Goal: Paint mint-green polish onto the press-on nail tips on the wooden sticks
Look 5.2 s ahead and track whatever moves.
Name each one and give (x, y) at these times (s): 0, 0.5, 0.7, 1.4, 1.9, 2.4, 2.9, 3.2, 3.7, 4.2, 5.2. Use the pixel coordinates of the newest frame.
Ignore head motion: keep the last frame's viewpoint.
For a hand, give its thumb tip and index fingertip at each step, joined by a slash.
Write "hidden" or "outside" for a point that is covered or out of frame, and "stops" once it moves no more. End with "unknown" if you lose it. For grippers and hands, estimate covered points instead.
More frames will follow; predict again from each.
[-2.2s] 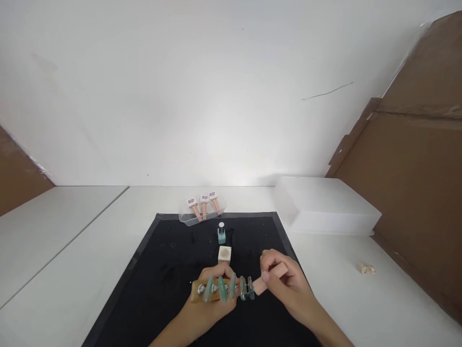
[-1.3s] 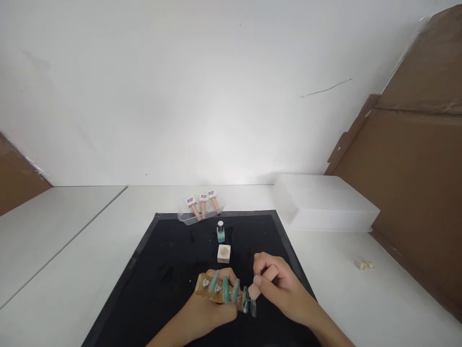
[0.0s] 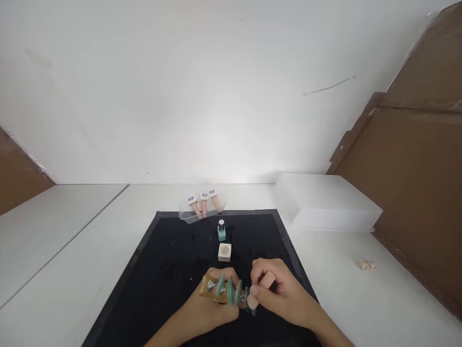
wooden stand with press-on nail tips: (228, 294) (227, 295) (227, 300) (222, 295) (224, 296) (223, 293) (222, 289) (224, 286) (217, 272) (225, 266) (249, 283)
polish brush with pink handle: (261, 289) (259, 287) (260, 269) (266, 288) (262, 287) (260, 281) (261, 267) (270, 254) (261, 250) (261, 246) (271, 241)
left hand: (237, 307)/(236, 300) (235, 304)/(235, 300) (237, 310)/(235, 305) (234, 308)/(232, 303) (235, 308)/(231, 303) (240, 305)/(230, 296) (240, 300)/(227, 293) (242, 295)/(232, 290) (235, 270)/(230, 268) (236, 273)/(235, 244) (238, 295)/(227, 288)
right hand: (250, 281)/(260, 292) (249, 279)/(259, 290) (251, 264)/(259, 277) (257, 279)/(263, 287) (252, 278)/(261, 289) (256, 271)/(259, 282) (259, 259)/(260, 271) (271, 242)/(268, 252) (253, 263)/(247, 256) (251, 263)/(253, 252) (264, 250)/(266, 246)

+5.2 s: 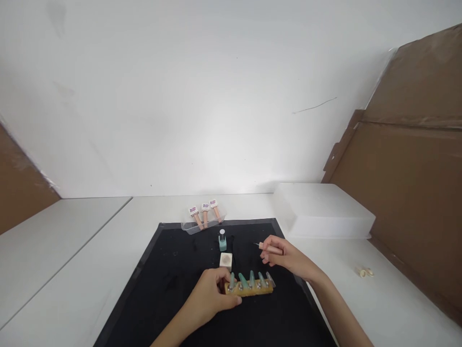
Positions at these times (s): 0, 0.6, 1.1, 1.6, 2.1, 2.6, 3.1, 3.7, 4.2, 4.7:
polish brush with pink handle: (269, 248) (269, 245) (267, 246) (239, 239) (248, 246) (244, 253) (253, 257) (245, 270) stops
square white nail polish bottle: (226, 260) (227, 259) (231, 250) (230, 249) (234, 258) (228, 268) (217, 250) stops
left hand: (240, 301)/(230, 294) (236, 318)/(226, 299) (219, 284)/(223, 276) (212, 270)/(222, 262) (227, 258)/(230, 258) (225, 257)/(234, 269) (214, 249)/(220, 245) (216, 252)/(218, 238) stops
right hand: (263, 256)/(265, 252) (262, 250)/(263, 249) (260, 251)/(261, 249) (235, 258)/(234, 247) (241, 260)/(246, 247) (234, 272)/(239, 255) (249, 257)/(242, 255) (242, 272)/(237, 270) (244, 270)/(234, 266) (244, 271)/(233, 268)

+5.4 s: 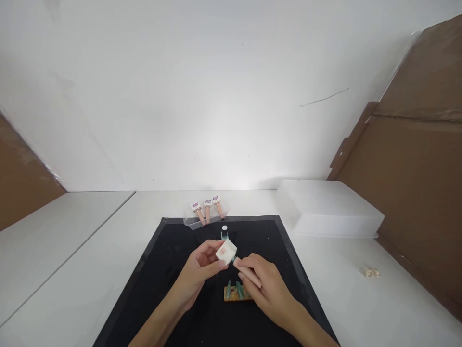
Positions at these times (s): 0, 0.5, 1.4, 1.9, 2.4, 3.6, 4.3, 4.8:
polish brush with pink handle: (247, 272) (253, 263) (260, 265) (256, 272) (251, 286) (252, 274) (247, 281) (245, 282)
square white nail polish bottle: (226, 253) (224, 249) (218, 243) (219, 246) (221, 249) (227, 261) (225, 264) (227, 259)
left hand: (227, 260)/(227, 245) (224, 255)/(224, 241) (217, 245)/(221, 240) (214, 244)/(221, 243) (216, 249)/(222, 242) (225, 273)/(224, 251) (223, 278)/(220, 255) (223, 271)/(220, 252)
right hand: (244, 274)/(237, 269) (247, 261)/(245, 262) (256, 260)/(252, 261) (251, 274)/(243, 274) (250, 286)/(236, 287) (249, 271)/(242, 273) (251, 267)/(240, 287) (245, 270)/(239, 286)

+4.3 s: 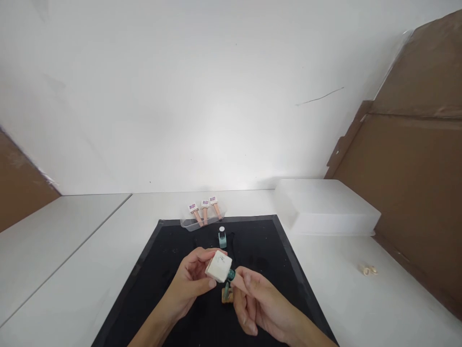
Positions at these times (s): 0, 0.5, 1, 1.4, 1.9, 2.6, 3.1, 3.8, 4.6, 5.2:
wooden stand with press-on nail tips: (228, 295) (228, 295) (228, 295) (228, 295) (228, 295) (228, 295) (228, 295) (228, 295) (254, 302) (259, 336)
polish brush with pink handle: (241, 283) (239, 285) (242, 278) (247, 275) (246, 276) (247, 281) (248, 281) (268, 242) (271, 238) (248, 241)
square white nail polish bottle: (219, 267) (221, 262) (231, 263) (207, 247) (218, 258) (218, 264) (219, 264) (225, 260) (225, 260) (231, 255)
left hand: (216, 281)/(213, 257) (217, 274)/(214, 254) (219, 276)/(220, 256) (204, 250)/(203, 236) (220, 262)/(222, 252) (219, 271)/(224, 254) (219, 272)/(223, 250) (215, 296)/(222, 286) (231, 318)/(226, 308) outside/(227, 322)
right hand: (245, 269)/(234, 290) (239, 272)/(234, 288) (236, 272)/(237, 289) (243, 262)/(240, 282) (244, 269)/(240, 279) (242, 295)/(246, 280) (242, 295)/(248, 279) (262, 241)/(265, 242) (264, 234)/(268, 238) (241, 257)/(238, 239)

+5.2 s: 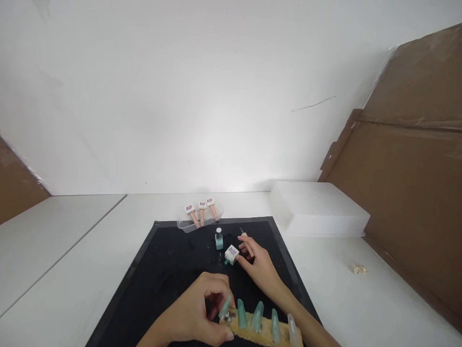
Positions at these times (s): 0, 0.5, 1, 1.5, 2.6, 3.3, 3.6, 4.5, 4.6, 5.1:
wooden stand with press-on nail tips: (259, 328) (261, 340) (255, 341) (260, 337) (234, 257) (208, 272) (217, 281) (223, 282) stops
polish brush with pink handle: (246, 241) (253, 240) (233, 249) (232, 250) (263, 240) (253, 250) (269, 249) (253, 263) (254, 262) (254, 266)
square white nail polish bottle: (232, 254) (238, 244) (227, 253) (228, 258) stops
left hand: (233, 343)/(227, 320) outside/(223, 334) outside/(227, 341) outside/(226, 332) (217, 271)/(210, 269) (227, 274)/(224, 270) (235, 287)/(229, 282) (239, 292)/(233, 287) (240, 294)/(233, 289) (241, 294)/(235, 289)
right hand: (239, 257)/(236, 239) (243, 244)/(243, 232) (234, 262)/(222, 254) (236, 270)/(223, 260) (263, 242)/(258, 232) (246, 252)/(243, 242) (273, 246)/(259, 250) (250, 261)/(241, 267) (251, 258)/(242, 264) (251, 265)/(243, 274)

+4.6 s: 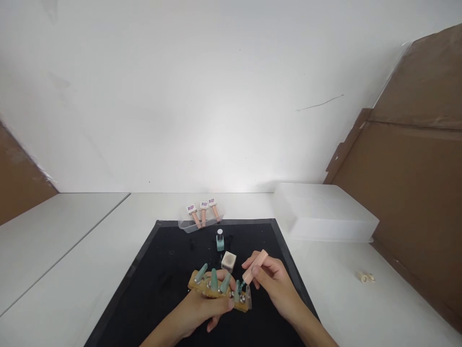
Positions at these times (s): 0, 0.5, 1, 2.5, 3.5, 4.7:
wooden stand with press-on nail tips: (221, 290) (222, 291) (226, 297) (218, 285) (224, 292) (228, 297)
polish brush with pink handle: (254, 268) (254, 273) (253, 273) (256, 266) (264, 271) (264, 278)
left hand: (239, 301)/(232, 295) (240, 301)/(235, 295) (243, 310)/(237, 303) (236, 292)/(233, 285) (239, 301)/(236, 292) (245, 308)/(239, 301)
right hand: (251, 264)/(242, 270) (251, 272)/(243, 280) (241, 274)/(253, 292) (253, 269)/(253, 266) (259, 259)/(261, 266) (253, 267)/(263, 281)

